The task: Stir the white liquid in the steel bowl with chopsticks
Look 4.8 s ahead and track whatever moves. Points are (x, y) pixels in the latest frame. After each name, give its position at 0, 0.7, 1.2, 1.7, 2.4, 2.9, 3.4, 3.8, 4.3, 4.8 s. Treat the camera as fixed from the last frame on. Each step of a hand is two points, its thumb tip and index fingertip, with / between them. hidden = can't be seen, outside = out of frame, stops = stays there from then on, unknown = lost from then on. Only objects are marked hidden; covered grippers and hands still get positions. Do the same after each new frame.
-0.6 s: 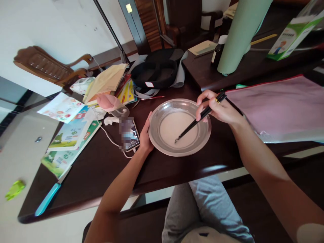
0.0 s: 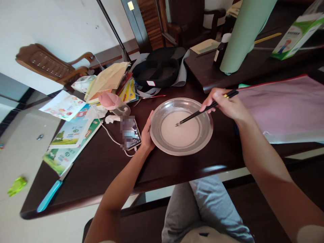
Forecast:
pair of black chopsticks with gold bands: (207, 109) (206, 117) (202, 113) (212, 107) (203, 113) (213, 107) (217, 108) (216, 110) (207, 115) (205, 111)
right hand: (213, 92)/(209, 106) (206, 102)/(208, 114) (205, 102)/(206, 112) (211, 91)/(212, 106) (205, 101)/(207, 112) (211, 93)/(213, 106) (214, 91)/(216, 107) (212, 93)/(215, 108) (207, 101)/(210, 113) (207, 99)/(208, 110)

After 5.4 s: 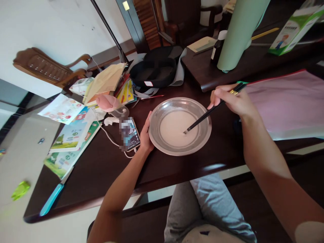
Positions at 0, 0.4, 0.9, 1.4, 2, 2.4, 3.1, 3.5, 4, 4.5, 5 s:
pair of black chopsticks with gold bands: (215, 108) (213, 109) (203, 115) (201, 110) (212, 111) (207, 114) (218, 106) (217, 106) (205, 113) (201, 112) (206, 107)
right hand: (208, 91)/(213, 106) (209, 91)/(213, 107) (202, 102)/(206, 112) (202, 100)/(205, 108) (208, 93)/(213, 108) (205, 97)/(210, 110) (212, 88)/(215, 104) (211, 89)/(214, 105) (203, 99)/(208, 110) (201, 100)/(205, 111) (204, 96)/(208, 106)

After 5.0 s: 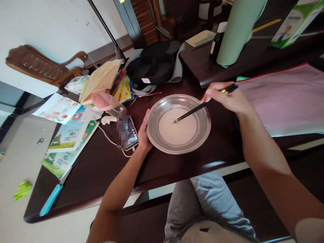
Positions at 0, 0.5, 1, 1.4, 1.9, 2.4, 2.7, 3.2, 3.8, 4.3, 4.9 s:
pair of black chopsticks with gold bands: (206, 104) (217, 100) (216, 104) (215, 101) (214, 106) (214, 106) (209, 101) (213, 100) (206, 110) (199, 109) (214, 101)
right hand: (203, 92)/(207, 103) (213, 84)/(215, 99) (211, 86)/(215, 102) (212, 84)/(215, 99) (209, 88)/(214, 104) (210, 88)/(215, 103) (206, 87)/(210, 101) (210, 83)/(214, 99) (202, 93)/(208, 106) (198, 99)/(203, 108) (210, 84)/(213, 100)

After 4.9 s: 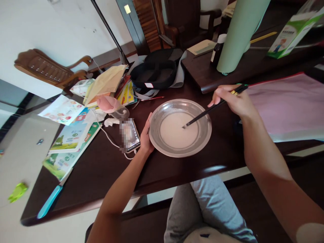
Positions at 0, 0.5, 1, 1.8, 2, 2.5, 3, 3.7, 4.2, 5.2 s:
pair of black chopsticks with gold bands: (215, 107) (214, 110) (203, 117) (210, 114) (205, 109) (215, 105) (214, 110) (211, 108) (214, 110) (201, 114)
right hand: (211, 91)/(214, 106) (208, 94)/(214, 108) (203, 104)/(207, 114) (206, 98)/(211, 111) (203, 98)/(207, 108) (212, 90)/(214, 104) (209, 94)/(214, 109) (208, 94)/(212, 106) (209, 94)/(214, 108) (201, 102)/(206, 112)

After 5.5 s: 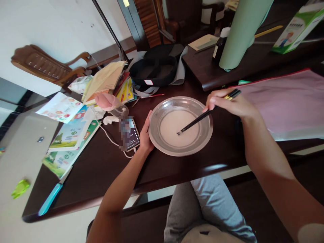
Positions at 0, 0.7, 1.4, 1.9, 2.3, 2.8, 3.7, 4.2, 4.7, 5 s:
pair of black chopsticks with gold bands: (209, 112) (218, 105) (207, 106) (218, 104) (216, 103) (219, 106) (210, 113) (203, 113) (203, 112) (205, 115)
right hand: (206, 99)/(211, 111) (213, 89)/(216, 105) (206, 95)/(207, 107) (214, 87)/(215, 103) (211, 89)/(213, 103) (214, 89)/(217, 106) (206, 99)/(210, 112) (201, 102)/(205, 113) stops

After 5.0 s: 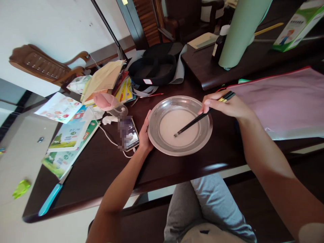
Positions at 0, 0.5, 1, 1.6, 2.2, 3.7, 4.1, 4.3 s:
pair of black chopsticks with gold bands: (204, 115) (203, 110) (212, 105) (208, 112) (214, 104) (202, 112) (202, 114) (216, 106)
right hand: (201, 102)/(206, 114) (201, 100)/(205, 110) (206, 91)/(210, 105) (203, 99)/(208, 111) (208, 90)/(211, 105) (199, 103)/(203, 112) (200, 102)/(205, 112) (209, 91)/(213, 107)

